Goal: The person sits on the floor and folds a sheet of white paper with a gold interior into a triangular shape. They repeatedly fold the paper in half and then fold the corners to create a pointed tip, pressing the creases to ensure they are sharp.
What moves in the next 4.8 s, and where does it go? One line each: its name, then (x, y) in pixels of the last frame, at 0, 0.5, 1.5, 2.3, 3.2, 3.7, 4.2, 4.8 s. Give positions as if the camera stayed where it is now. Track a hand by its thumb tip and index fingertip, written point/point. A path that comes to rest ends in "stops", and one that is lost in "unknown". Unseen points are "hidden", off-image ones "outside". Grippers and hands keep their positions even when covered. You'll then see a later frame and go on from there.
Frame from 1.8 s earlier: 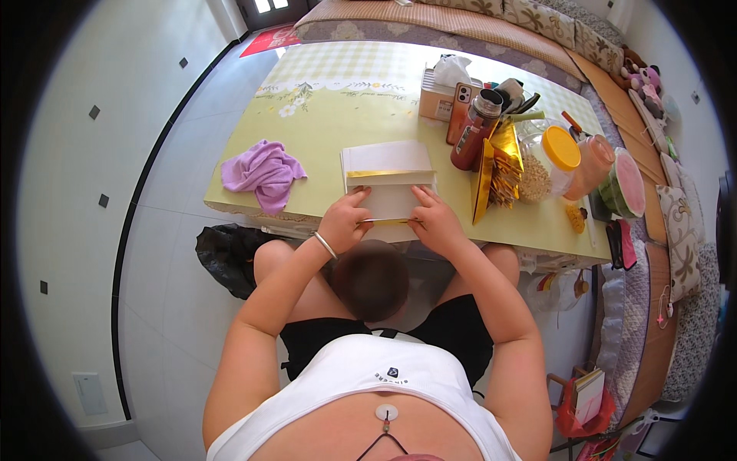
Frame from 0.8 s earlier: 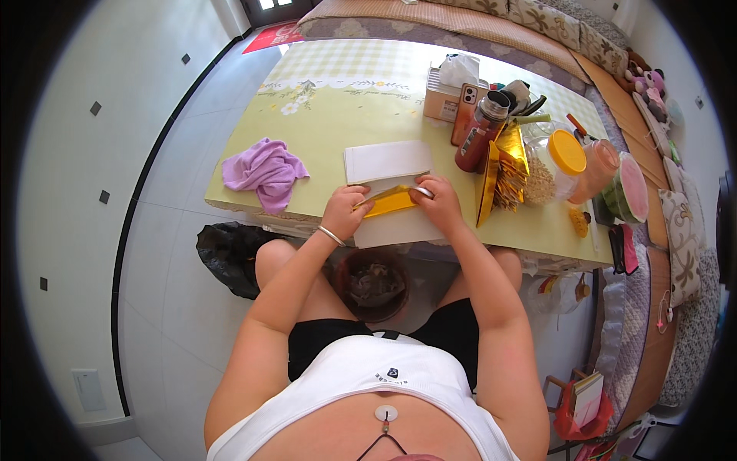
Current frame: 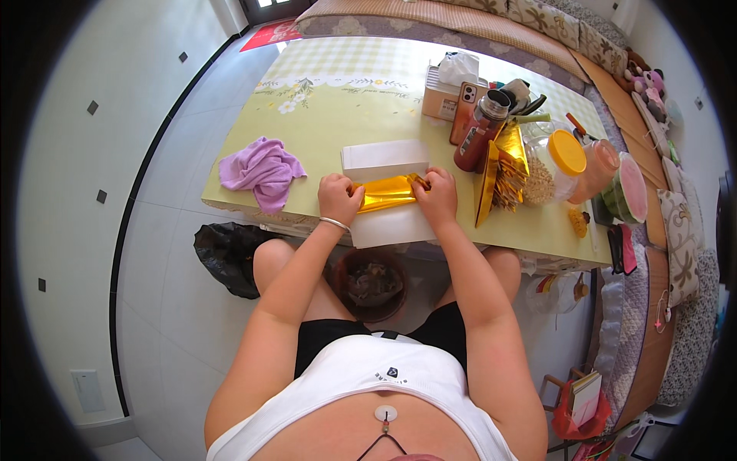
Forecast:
left hand: (361, 189)/(351, 193) (391, 219)/(389, 196) (391, 218)/(385, 189) (390, 216)/(386, 187) (378, 203)/(374, 180) (374, 197)/(371, 174) (383, 204)/(387, 192) (390, 207)/(391, 190)
right hand: (416, 183)/(425, 185) (417, 183)/(426, 185) (426, 181)/(430, 177) (407, 189)/(405, 182) (411, 194)/(410, 179) (401, 202)/(408, 176) (401, 203)/(407, 177) (401, 206)/(403, 180)

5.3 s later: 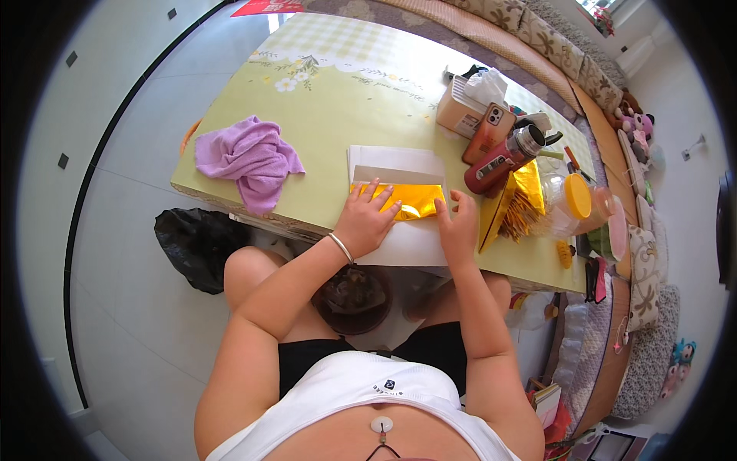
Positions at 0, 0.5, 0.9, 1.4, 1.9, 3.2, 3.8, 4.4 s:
white-backed gold foil sheet: (401, 198) (402, 200) (402, 202) (401, 202) (398, 197) (392, 202) (394, 209) (391, 210)
left hand: (391, 221)/(398, 202) (392, 222)/(397, 199) (390, 223)/(392, 191) (390, 221)/(392, 188) (385, 220)/(383, 174) (359, 216)/(357, 186) (359, 219)/(356, 214) (354, 200)/(343, 206)
right hand: (435, 203)/(451, 193) (436, 195)/(446, 205) (438, 197)/(444, 202) (439, 197)/(448, 188) (435, 201)/(444, 191) (425, 218)/(430, 211) (427, 217)/(430, 212) (421, 215)/(432, 218)

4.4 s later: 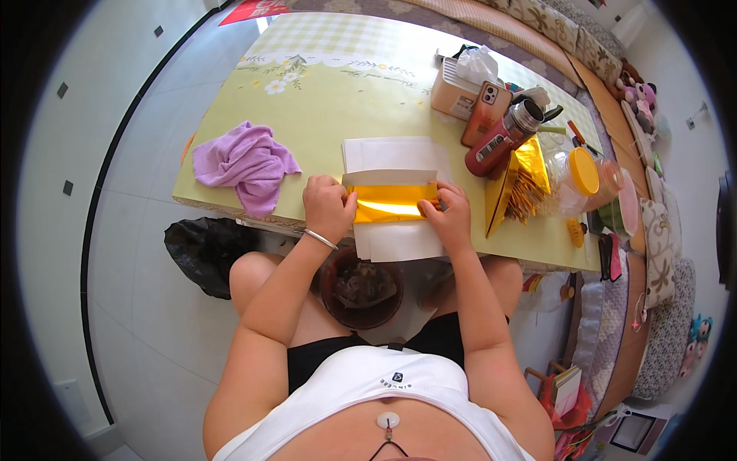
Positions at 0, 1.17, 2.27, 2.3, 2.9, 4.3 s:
white-backed gold foil sheet: (391, 201) (389, 198) (391, 196) (392, 196) (390, 181) (383, 184)
left hand: (354, 194)/(343, 201) (352, 191)/(344, 196) (405, 257)/(393, 198) (402, 255)/(387, 196) (379, 213)/(376, 182) (388, 198)/(382, 197)
right hand: (423, 203)/(435, 206) (423, 199)/(422, 182) (392, 232)/(405, 190) (397, 232)/(410, 191) (417, 209)/(417, 201) (390, 228)/(394, 187)

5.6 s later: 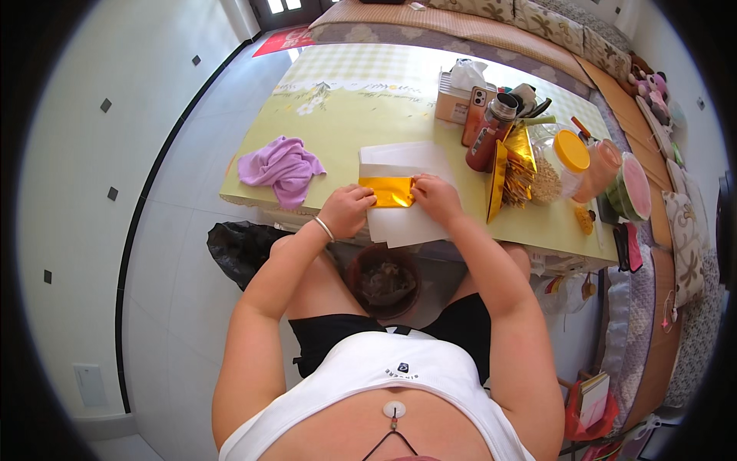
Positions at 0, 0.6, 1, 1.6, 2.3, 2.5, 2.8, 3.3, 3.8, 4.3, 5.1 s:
white-backed gold foil sheet: (389, 190) (390, 201) (388, 197) (388, 199) (388, 199) (391, 200) (397, 201) (402, 202) (398, 201) (399, 195) (397, 160)
left hand: (362, 215)/(375, 200) (368, 216)/(369, 212) (375, 197)/(372, 193) (372, 199)/(369, 191) (381, 212)/(377, 205) (385, 204)/(375, 203) (382, 197)/(368, 184) (389, 202)/(390, 195) (371, 213)/(371, 198) (379, 207)/(374, 196) (360, 169)/(360, 167)
right hand: (411, 197)/(415, 191) (403, 207)/(410, 200) (390, 208)/(400, 211) (390, 211)/(388, 194) (389, 212)/(387, 195) (392, 215)/(389, 192) (417, 192)/(415, 170) (410, 198)/(403, 185) (423, 208)/(418, 180) (421, 204)/(421, 180) (435, 169)/(435, 165)

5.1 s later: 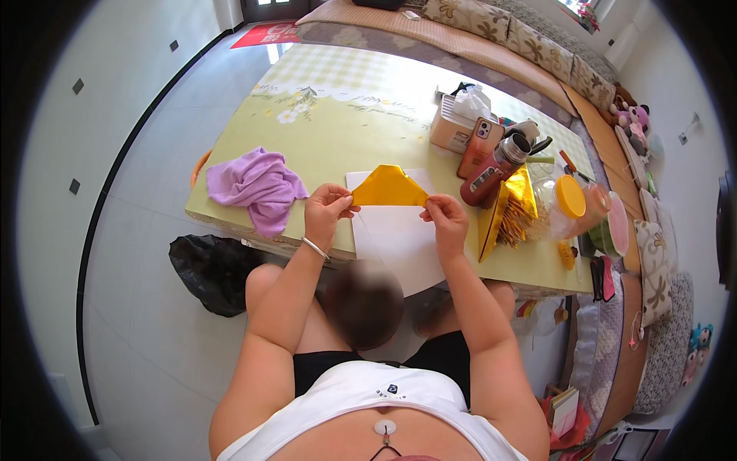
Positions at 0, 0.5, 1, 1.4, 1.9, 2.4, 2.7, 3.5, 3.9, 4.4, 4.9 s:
white-backed gold foil sheet: (389, 189) (384, 200) (389, 213) (392, 219) (400, 199) (405, 191) (397, 191) (459, 201) (486, 213) (468, 235) (480, 235)
pre-folded gold paper triangle: (491, 221) (491, 221) (491, 221) (491, 221) (491, 221) (496, 212) (494, 206) (481, 219) (498, 223) (475, 242) (487, 240)
left hand: (347, 195)/(347, 193) (343, 200)/(343, 191) (350, 213)/(352, 210) (357, 218)/(359, 215) (360, 214)/(362, 212) (366, 211)/(367, 209) (360, 214)/(361, 211) (429, 235)/(426, 232) (454, 250)/(449, 242) (464, 221)/(465, 213) (470, 227)/(468, 205)
right hand: (429, 202)/(429, 197) (425, 208)/(422, 205) (427, 222)/(426, 221) (418, 221)/(419, 213) (436, 214)/(446, 196) (481, 233)/(504, 225) (478, 225)/(496, 222) (473, 225)/(461, 230) (479, 234)/(466, 237) (469, 248)/(467, 239) (494, 231)/(490, 223)

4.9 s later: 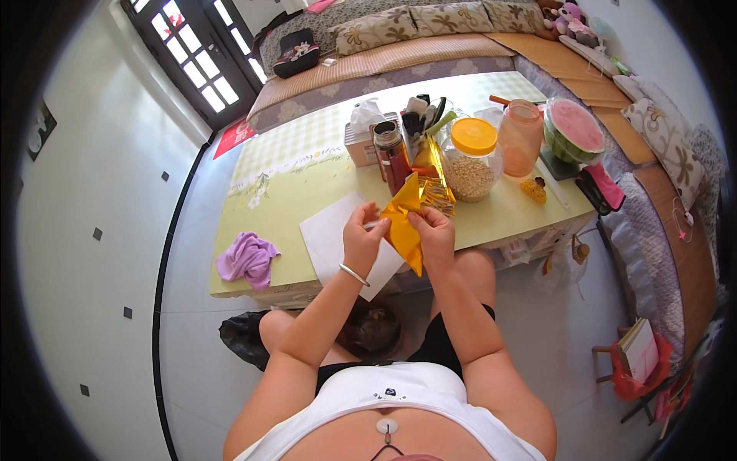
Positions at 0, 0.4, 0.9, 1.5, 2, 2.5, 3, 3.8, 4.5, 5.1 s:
white-backed gold foil sheet: (402, 221) (401, 211) (379, 214) (376, 225) (396, 230) (396, 223) (395, 201) (372, 233) (358, 265) (360, 269)
pre-folded gold paper triangle: (409, 222) (412, 213) (395, 212) (392, 220) (405, 233) (402, 227) (400, 204) (378, 236) (359, 268) (360, 272)
left hand: (387, 219)/(380, 202) (387, 209)/(390, 198) (371, 214)/(378, 200) (361, 221)/(372, 202) (379, 222)/(385, 214) (383, 214)/(381, 210) (382, 200)/(381, 195) (361, 238)/(368, 228) (351, 269)/(349, 267) (355, 269)/(351, 264)
right hand: (411, 211)/(407, 207) (408, 203)/(406, 196) (396, 231)/(405, 216) (398, 233)/(410, 209) (398, 230)/(402, 217) (403, 223)/(397, 219) (416, 235)/(414, 235) (406, 252)/(407, 228) (387, 262)/(377, 254) (387, 264)/(376, 251)

